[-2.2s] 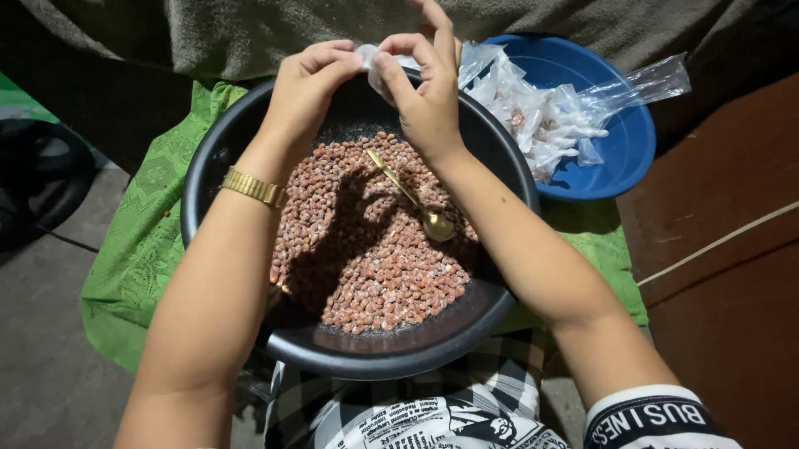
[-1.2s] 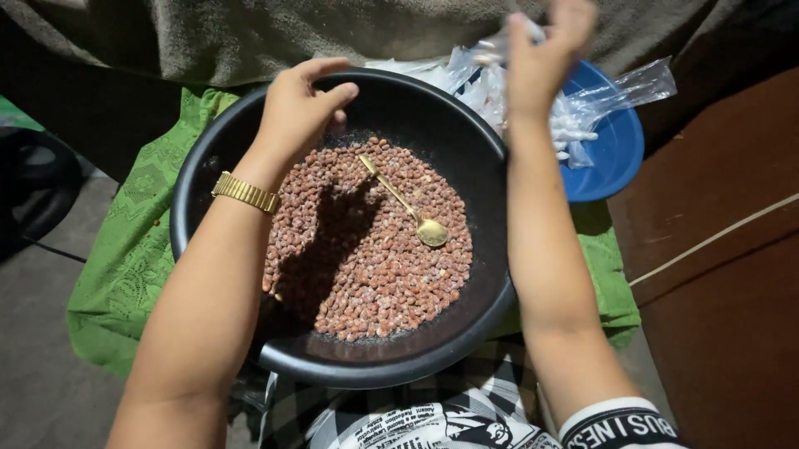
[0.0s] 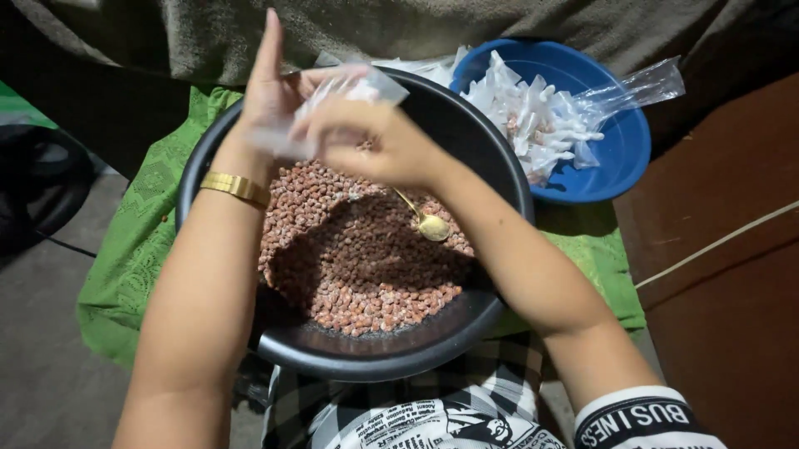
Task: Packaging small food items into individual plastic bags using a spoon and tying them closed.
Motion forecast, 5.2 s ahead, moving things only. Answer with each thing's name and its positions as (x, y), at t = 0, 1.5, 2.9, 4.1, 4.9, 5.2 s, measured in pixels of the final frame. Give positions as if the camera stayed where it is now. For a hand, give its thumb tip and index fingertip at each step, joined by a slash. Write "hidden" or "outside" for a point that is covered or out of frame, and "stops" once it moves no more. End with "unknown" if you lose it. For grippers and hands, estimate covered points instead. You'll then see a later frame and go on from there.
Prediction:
gold spoon: (409, 205) (382, 151) (428, 79) (403, 191) stops
small clear plastic bag: (331, 110) (299, 145) (314, 155) (354, 107) (391, 124) (384, 120)
left hand: (284, 19)/(335, 94) (339, 108)/(317, 99) (351, 119)/(342, 142) (358, 99)/(366, 69) (401, 132)/(372, 151) (368, 142)/(369, 157)
right hand: (323, 148)/(309, 152) (383, 100)/(383, 110) (473, 26)/(459, 41) (355, 109)/(349, 102) (412, 30)/(421, 79) (410, 59)/(469, 10)

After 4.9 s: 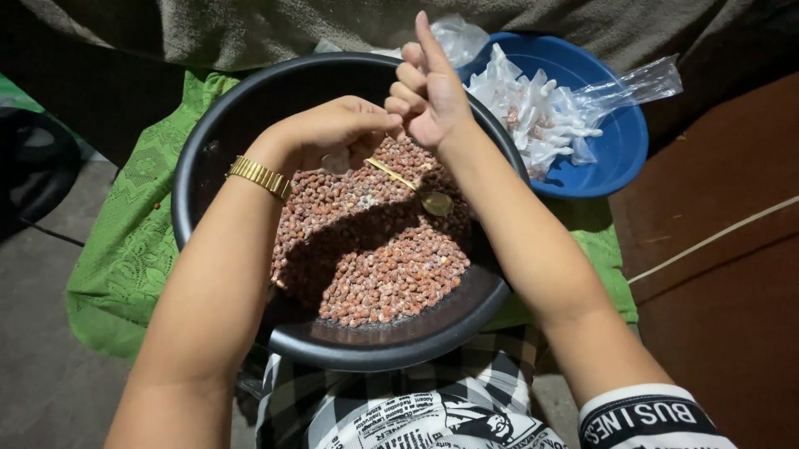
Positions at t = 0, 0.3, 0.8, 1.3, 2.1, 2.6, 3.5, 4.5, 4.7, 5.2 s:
small clear plastic bag: (393, 115) (386, 111) (362, 106) (364, 116) (360, 87) (369, 70) (373, 70) hidden hidden hidden
left hand: (404, 123)/(374, 142) (369, 132)/(370, 147) (361, 114)/(357, 111) (369, 84)/(367, 90) (359, 82)/(353, 89) (373, 71)/(370, 80) (374, 81)/(369, 72) (361, 72)/(347, 29) (361, 83)/(356, 31) (373, 75)/(366, 54)
right hand: (417, 18)/(424, 69) (413, 49)/(473, 1) (381, 105)/(377, 121) (346, 105)/(344, 116) (347, 78)/(361, 85) (381, 64)/(382, 66) (376, 55)/(375, 51) (478, 54)/(481, 56) (446, 67)/(483, 65) (459, 20)/(466, 31)

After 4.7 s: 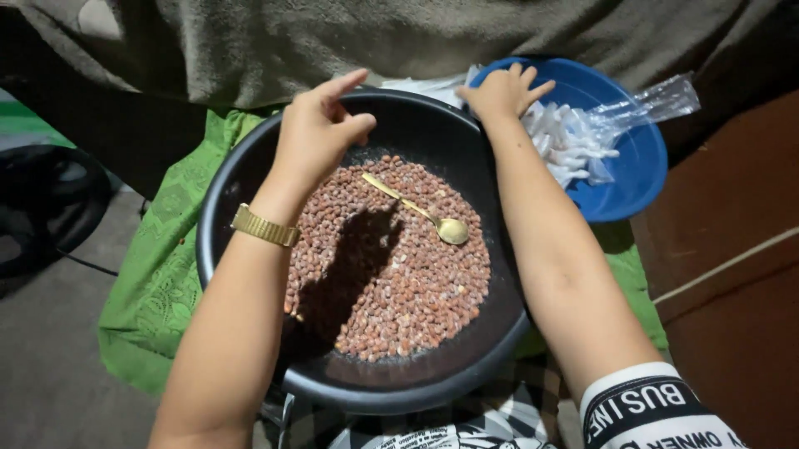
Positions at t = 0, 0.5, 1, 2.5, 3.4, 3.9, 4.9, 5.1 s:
gold spoon: (417, 208) (417, 208) (417, 208) (400, 189) (362, 183) (369, 185) (458, 66) (452, 69)
small clear plastic bag: hidden hidden hidden (315, 124) (318, 147) (310, 142) (300, 147) (298, 148)
left hand: (371, 116)/(364, 67) (382, 109)/(375, 87) (398, 149)/(388, 140) (349, 110)/(334, 94) (349, 103)/(352, 98) (350, 98)/(341, 107) (340, 95)/(342, 115) (342, 96)/(345, 116)
right hand: (455, 89)/(492, 85) (467, 45)/(474, 55) (454, 94)/(493, 85) (384, 178)/(386, 170) (374, 128)/(372, 133) (369, 134)/(368, 140) (528, 28)/(513, 40) (518, 25)/(500, 37)

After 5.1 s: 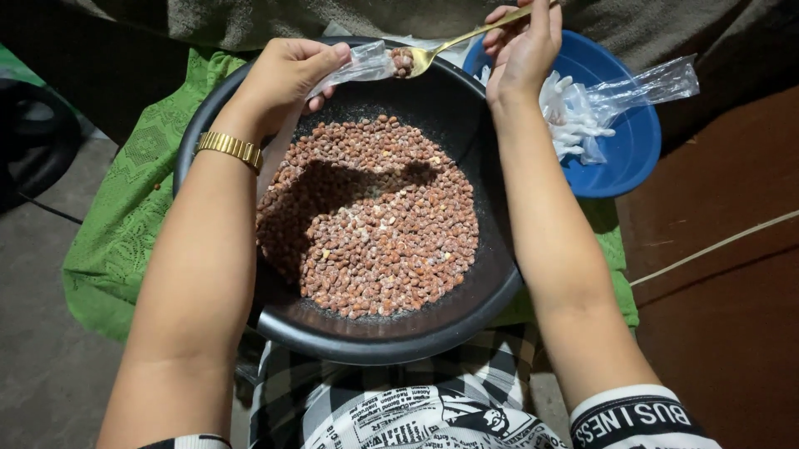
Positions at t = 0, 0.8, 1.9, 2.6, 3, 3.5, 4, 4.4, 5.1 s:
gold spoon: (466, 36) (453, 22) (472, 34) (465, 39) (462, 43) (444, 11) (401, 171) stops
small clear plastic bag: (300, 106) (306, 123) (311, 122) (313, 127) (315, 124) (314, 122) (336, 75) (387, 63) (362, 79)
left hand: (351, 52)/(352, 75) (348, 45)/(357, 60) (365, 60)/(366, 96) (369, 68)/(368, 103) (368, 66)/(346, 101) (362, 65)/(369, 77) (340, 13)/(347, 18) (387, 97)/(397, 110) (358, 87)/(359, 87)
right hand: outside/(521, 5) outside outside/(528, 10) outside outside/(515, 2) outside (366, 100)/(354, 73) (429, 12)/(430, 15) (378, 78)/(385, 91)

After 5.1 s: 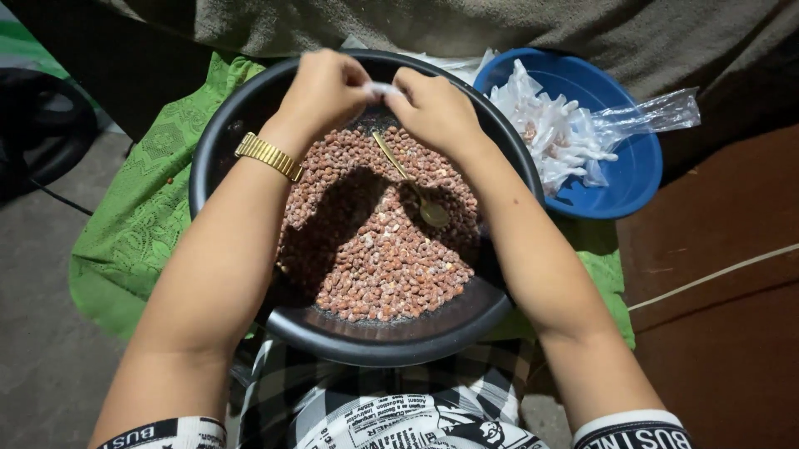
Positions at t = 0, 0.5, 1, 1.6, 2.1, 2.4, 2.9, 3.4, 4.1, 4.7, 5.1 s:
small clear plastic bag: (378, 94) (391, 86) (384, 130) (376, 94) (387, 85) (402, 72) (392, 73) (389, 65) (534, 19) hidden hidden
left hand: (374, 101)/(375, 101) (391, 78)/(383, 93) (393, 140)/(391, 135) (382, 60)/(387, 64) (393, 62)/(388, 47) (401, 61)/(383, 30) (393, 63)/(387, 28) (378, 61)/(351, 30) (382, 75)/(374, 47) (328, 91)/(288, 50) (324, 106)/(287, 80)
right hand: (394, 94)/(400, 106) (377, 103)/(368, 103) (393, 103)/(389, 102) (389, 62)/(391, 55) (385, 69)/(388, 78) (410, 62)/(410, 65) (401, 72)/(400, 68) (386, 66)/(392, 53) (550, 11)/(570, 8) (480, 24)/(488, 12) (412, 40)/(415, 42)

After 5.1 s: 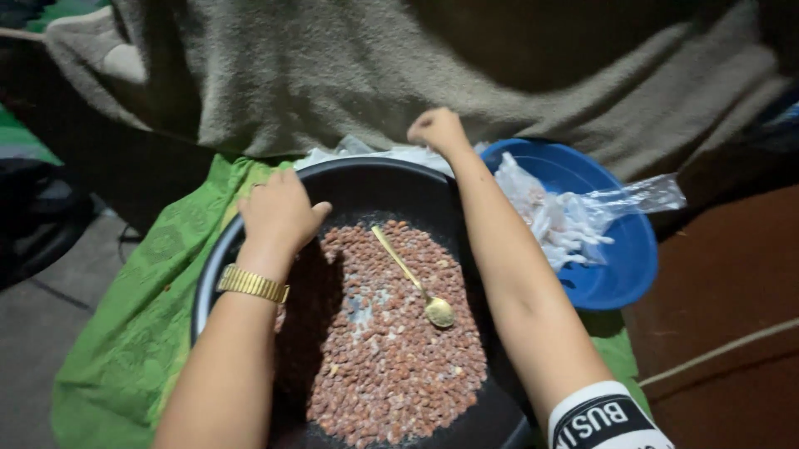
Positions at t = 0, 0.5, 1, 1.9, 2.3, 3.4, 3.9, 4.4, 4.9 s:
gold spoon: (413, 279) (413, 279) (413, 279) (413, 279) (413, 279) (414, 283) (418, 235) (365, 271) (455, 176)
small clear plastic bag: hidden hidden hidden (466, 132) (409, 153) (343, 212) (336, 205) (329, 214) (334, 219)
large black basin of peanuts: (368, 322) (375, 327) (376, 330) (377, 335) stops
left hand: (327, 207)/(290, 183) (321, 203)/(293, 190) (317, 206)/(293, 188) (317, 201)/(296, 196) (352, 171)/(347, 147) (359, 166)/(356, 177) (360, 166)/(358, 186) (362, 167)/(361, 184) (369, 179)/(365, 189)
right hand: (408, 134)/(411, 135) (388, 233)/(395, 231) (439, 138)/(445, 139) (468, 105)/(466, 105) (399, 170)/(398, 161) (382, 243)/(391, 252) (402, 189)/(405, 184) (362, 229)/(359, 231) (491, 135)/(488, 139)

